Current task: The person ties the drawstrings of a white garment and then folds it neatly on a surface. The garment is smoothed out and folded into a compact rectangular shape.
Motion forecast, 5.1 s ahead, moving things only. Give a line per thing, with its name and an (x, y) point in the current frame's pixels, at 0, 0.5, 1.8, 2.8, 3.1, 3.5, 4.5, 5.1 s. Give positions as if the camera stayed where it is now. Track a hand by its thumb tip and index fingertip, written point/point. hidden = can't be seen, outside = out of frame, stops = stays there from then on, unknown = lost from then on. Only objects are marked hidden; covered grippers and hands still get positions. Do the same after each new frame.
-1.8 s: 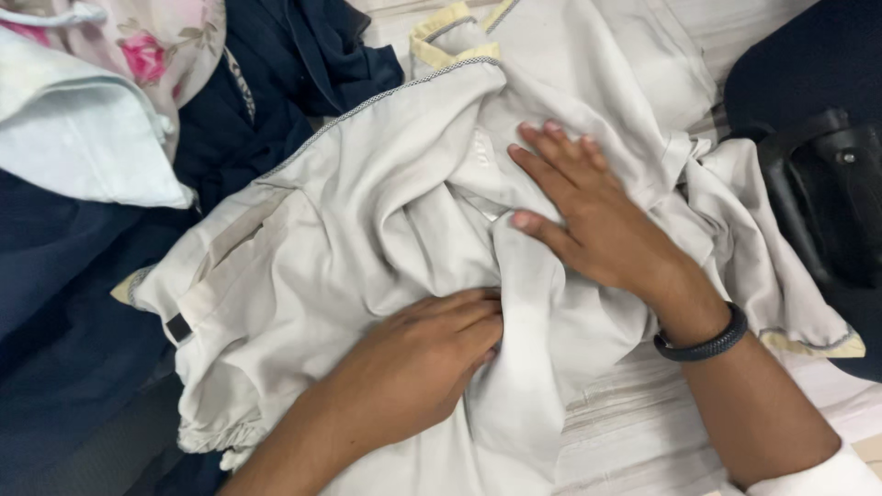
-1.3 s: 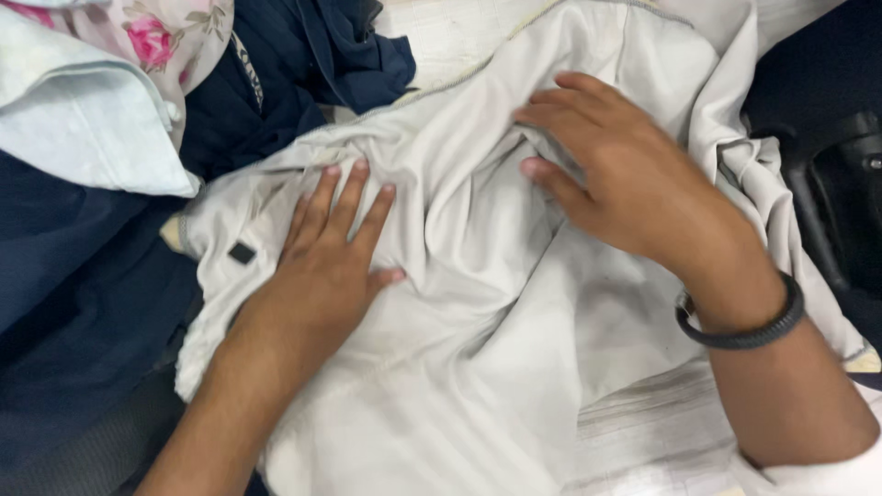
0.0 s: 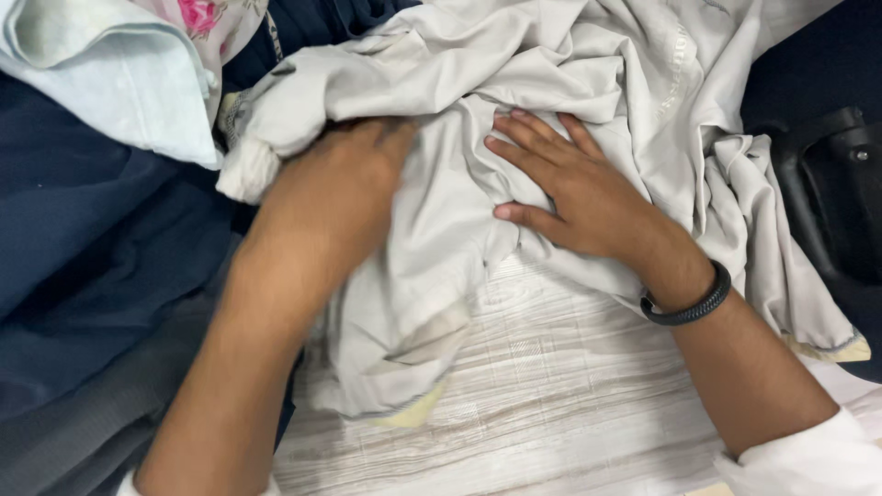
white pants with yellow side stripes: (482, 145) (503, 119) (511, 169) (525, 197) (534, 200) (558, 198) (480, 234) (488, 230)
left hand: (402, 169)/(397, 112) (328, 234)/(356, 176) (409, 275)/(401, 222) (308, 104)/(274, 45) (340, 118)/(325, 50) (326, 255)/(318, 226) (297, 362)/(271, 332) (453, 342)/(427, 255)
right hand: (493, 216)/(481, 141) (560, 112)/(571, 87) (544, 325)/(522, 254) (448, 376)/(426, 291) (373, 345)/(356, 250) (418, 203)/(413, 109) (601, 268)/(584, 243) (474, 256)/(473, 189)

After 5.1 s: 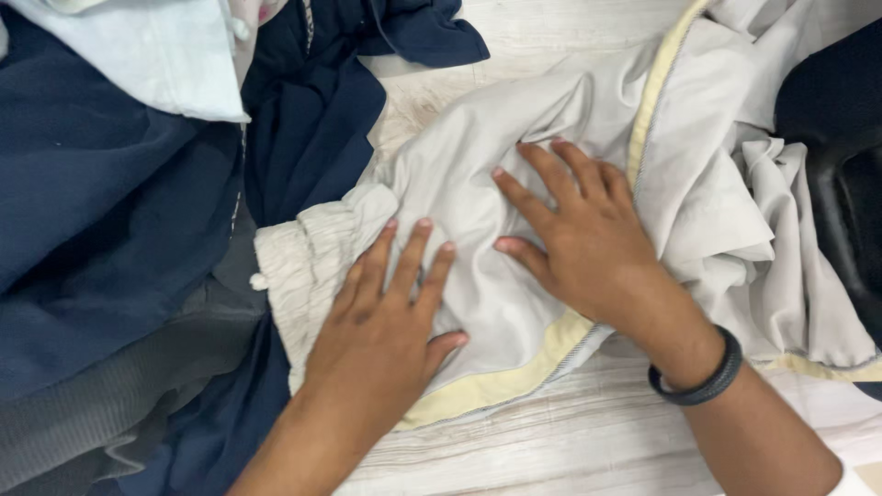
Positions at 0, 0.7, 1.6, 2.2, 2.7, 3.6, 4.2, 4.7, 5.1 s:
white pants with yellow side stripes: (517, 220) (502, 212) (463, 250) (468, 228) (459, 212) (466, 244) (423, 214) (430, 201) (447, 201)
left hand: (474, 334)/(453, 242) (275, 334)/(290, 305) (329, 349)/(311, 286) (312, 335)/(284, 287) (331, 345)/(277, 281) (417, 384)/(387, 343) (391, 308)/(388, 281) (396, 299)/(408, 252) (354, 306)/(352, 266)
right hand: (498, 246)/(502, 177) (549, 254)/(559, 123) (584, 196)/(602, 195) (600, 110)/(593, 84) (606, 9)/outside (614, 286)/(615, 227) (603, 83)/(589, 52) (749, 91)/(737, 67) (760, 169)/(748, 145)

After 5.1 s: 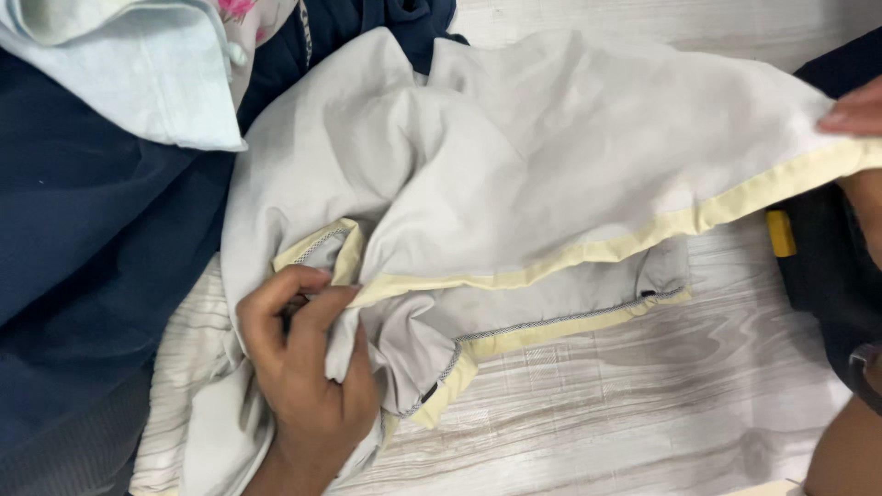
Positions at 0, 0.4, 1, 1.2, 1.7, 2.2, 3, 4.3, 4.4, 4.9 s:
white pants with yellow side stripes: (448, 220) (446, 245) (445, 253) (437, 262) (433, 264) (466, 239) (467, 261) (482, 278) (502, 278) (552, 210)
left hand: (357, 327)/(355, 289) (315, 357)/(331, 357) (401, 364)/(393, 355) (390, 391)/(383, 382) (417, 414)/(396, 344) (421, 358)/(387, 316) (357, 465)/(352, 472) (421, 361)/(437, 297) (437, 343)/(468, 274) (665, 220)/(697, 177)
right hand: (747, 186)/(735, 162) (702, 279)/(696, 251) (655, 144)/(662, 108) (704, 127)/(700, 107) (564, 170)/(560, 121) (568, 210)/(569, 147) (564, 215)/(562, 166) (659, 192)/(654, 177) (682, 187)/(670, 165) (764, 188)/(748, 135)

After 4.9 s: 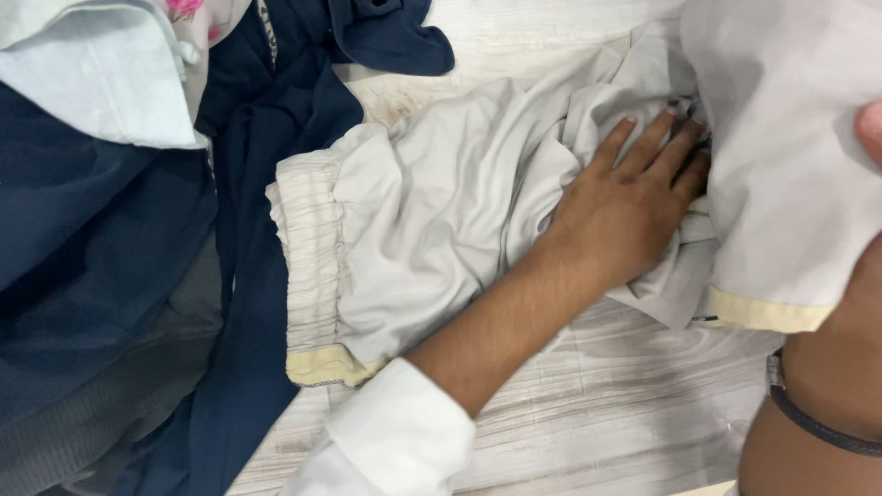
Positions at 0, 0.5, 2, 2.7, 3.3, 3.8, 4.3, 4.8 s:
white pants with yellow side stripes: (544, 193) (528, 218) (479, 234) (495, 229) (473, 237) (488, 200) (443, 235) (438, 214)
left hand: (664, 199)/(697, 154) (414, 253)/(387, 190) (254, 305)/(202, 116) (249, 242)/(201, 201) (363, 251)/(369, 217) (140, 269)/(296, 198) (252, 278)/(282, 226) (207, 237)/(261, 169)
right hand: (750, 159)/(737, 105) (638, 162)/(647, 129) (719, 157)/(720, 118) (775, 123)/(776, 79) (499, 223)/(514, 192) (284, 376)/(286, 286) (593, 164)/(603, 146) (418, 350)/(419, 319)

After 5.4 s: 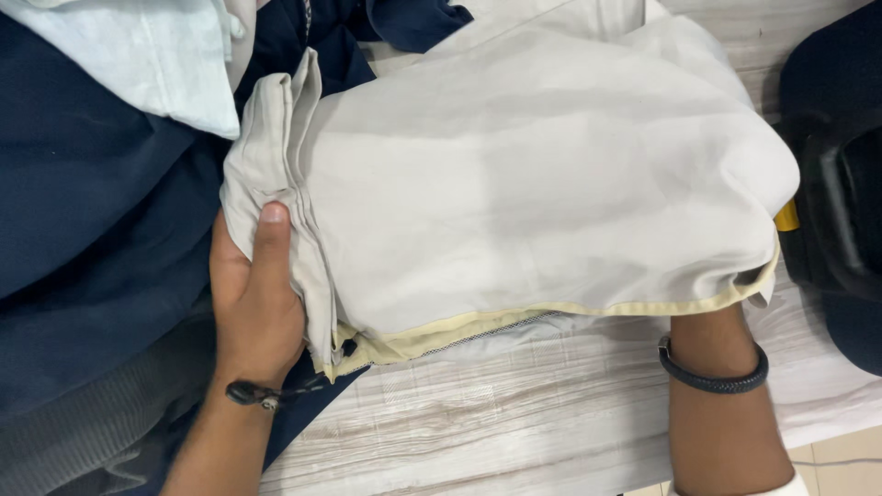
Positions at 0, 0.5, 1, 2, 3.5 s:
white pants with yellow side stripes: (503, 200) (520, 214) (508, 230) (537, 225) (515, 159)
left hand: (275, 209)/(271, 169) (325, 272)/(292, 251) (464, 257)/(445, 184) outside outside
right hand: (616, 178)/(633, 151) (610, 187)/(624, 156) (600, 208)/(608, 179) (605, 170)/(605, 141) (756, 14)/(756, 38)

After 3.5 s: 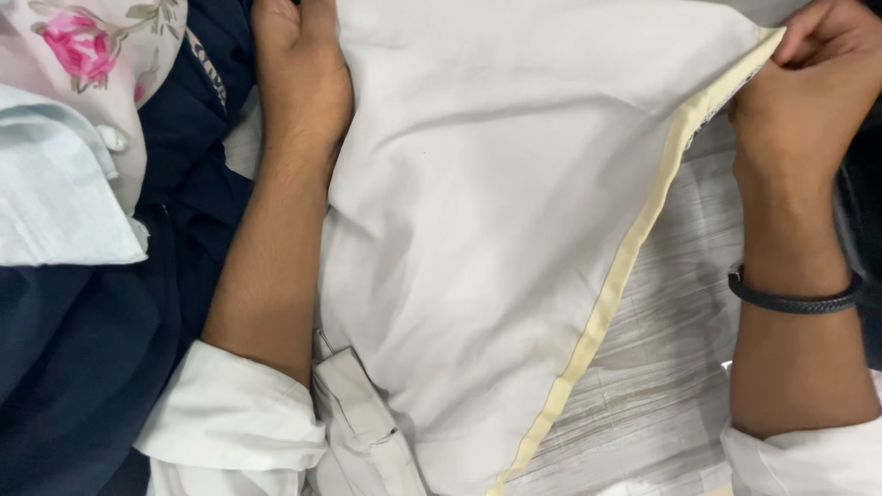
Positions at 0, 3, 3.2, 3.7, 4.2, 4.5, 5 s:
white pants with yellow side stripes: (489, 214) (512, 253) (499, 218) (490, 233) (523, 267) (539, 239) (538, 215)
left hand: outside/(355, 3) (468, 163)/(422, 108) (427, 282)/(399, 264) (454, 330)/(448, 260) (448, 77)/(462, 61) (448, 64)/outside (437, 27)/outside
right hand: (738, 32)/(740, 59) (495, 225)/(521, 182) (419, 364)/(407, 260) (452, 319)/(459, 226) (547, 110)/(539, 83) (598, 69)/(605, 37) (538, 153)/(518, 129)

